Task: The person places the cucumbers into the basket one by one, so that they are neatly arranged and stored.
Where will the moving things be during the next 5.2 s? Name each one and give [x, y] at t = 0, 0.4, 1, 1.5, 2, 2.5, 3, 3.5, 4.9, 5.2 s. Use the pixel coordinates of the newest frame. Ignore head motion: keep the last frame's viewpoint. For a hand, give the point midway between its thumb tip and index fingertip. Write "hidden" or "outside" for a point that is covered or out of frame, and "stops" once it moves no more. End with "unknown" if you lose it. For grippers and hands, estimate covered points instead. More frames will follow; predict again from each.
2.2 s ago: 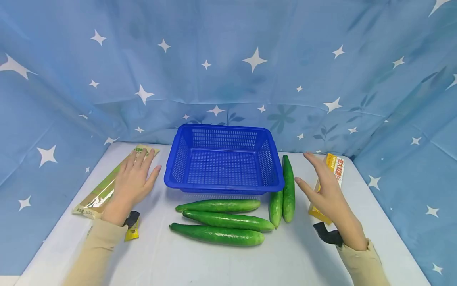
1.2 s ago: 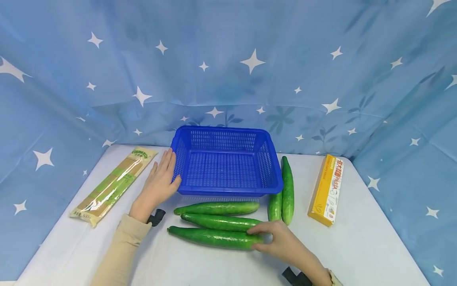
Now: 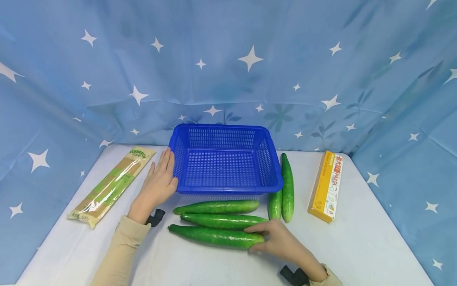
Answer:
green cucumber: [216, 238] [216, 236] [216, 238] [217, 232] [219, 206] [228, 157] [226, 136] [223, 143] [220, 150] [221, 150]
right hand: [249, 242] [250, 239] [252, 237] [256, 230] [263, 204] [270, 157] [258, 134] [248, 140] [247, 148] [251, 139]

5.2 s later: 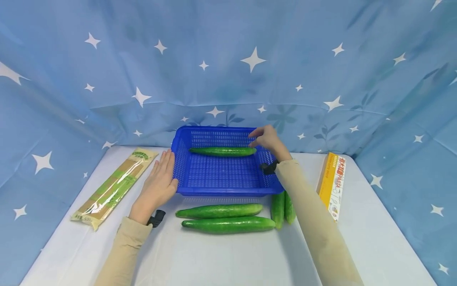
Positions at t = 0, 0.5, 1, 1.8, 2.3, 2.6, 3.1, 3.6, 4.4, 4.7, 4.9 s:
green cucumber: [228, 225] [228, 225] [228, 225] [229, 224] [227, 228] [227, 228] [226, 228] [226, 225] [231, 170] [229, 147] [226, 144]
right hand: [254, 141] [264, 139] [277, 171] [263, 223] [260, 228] [260, 229] [259, 229] [261, 225] [271, 169] [264, 147] [257, 143]

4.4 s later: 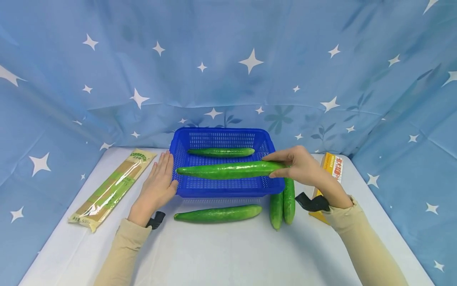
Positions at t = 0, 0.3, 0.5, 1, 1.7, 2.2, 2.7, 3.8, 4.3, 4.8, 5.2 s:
green cucumber: [230, 170] [228, 148] [224, 145] [221, 151] [221, 160] stops
right hand: [269, 169] [262, 148] [255, 144] [247, 149] [246, 158] [246, 158] [251, 149] [250, 206] [250, 209] [249, 215] [249, 216]

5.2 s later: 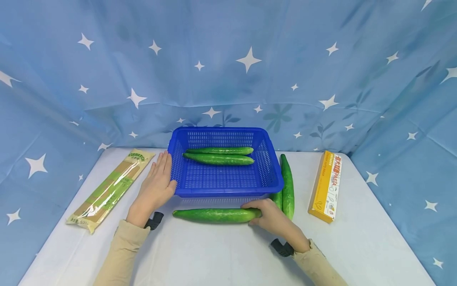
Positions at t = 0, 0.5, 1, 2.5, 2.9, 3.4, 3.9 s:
green cucumber: [217, 215] [214, 222] [214, 221] [220, 158] [220, 163] [219, 167] [219, 170]
right hand: [248, 216] [246, 221] [250, 219] [245, 155] [246, 160] [247, 167] [248, 167]

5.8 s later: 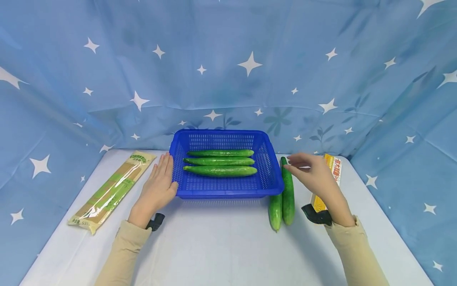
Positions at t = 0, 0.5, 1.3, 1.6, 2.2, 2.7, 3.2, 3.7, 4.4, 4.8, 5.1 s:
green cucumber: [288, 191] [288, 191] [290, 190] [293, 187] [304, 182] [306, 179] [311, 178] [321, 170] [294, 139] [248, 146] [228, 164]
right hand: [290, 163] [298, 203] [297, 207] [306, 207] [322, 194] [322, 194] [338, 190] [351, 181] [329, 150] [286, 151] [262, 162]

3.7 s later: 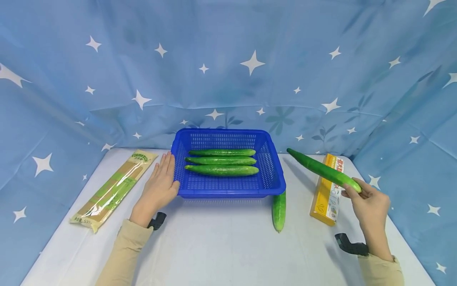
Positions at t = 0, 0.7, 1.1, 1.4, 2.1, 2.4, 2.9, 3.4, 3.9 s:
green cucumber: [323, 170] [297, 139] [251, 146] [229, 164] [223, 178] [223, 179] [222, 183] [224, 188] [224, 188]
right hand: [354, 182] [331, 150] [289, 151] [264, 162] [254, 173] [256, 174] [255, 174] [269, 165] [299, 185]

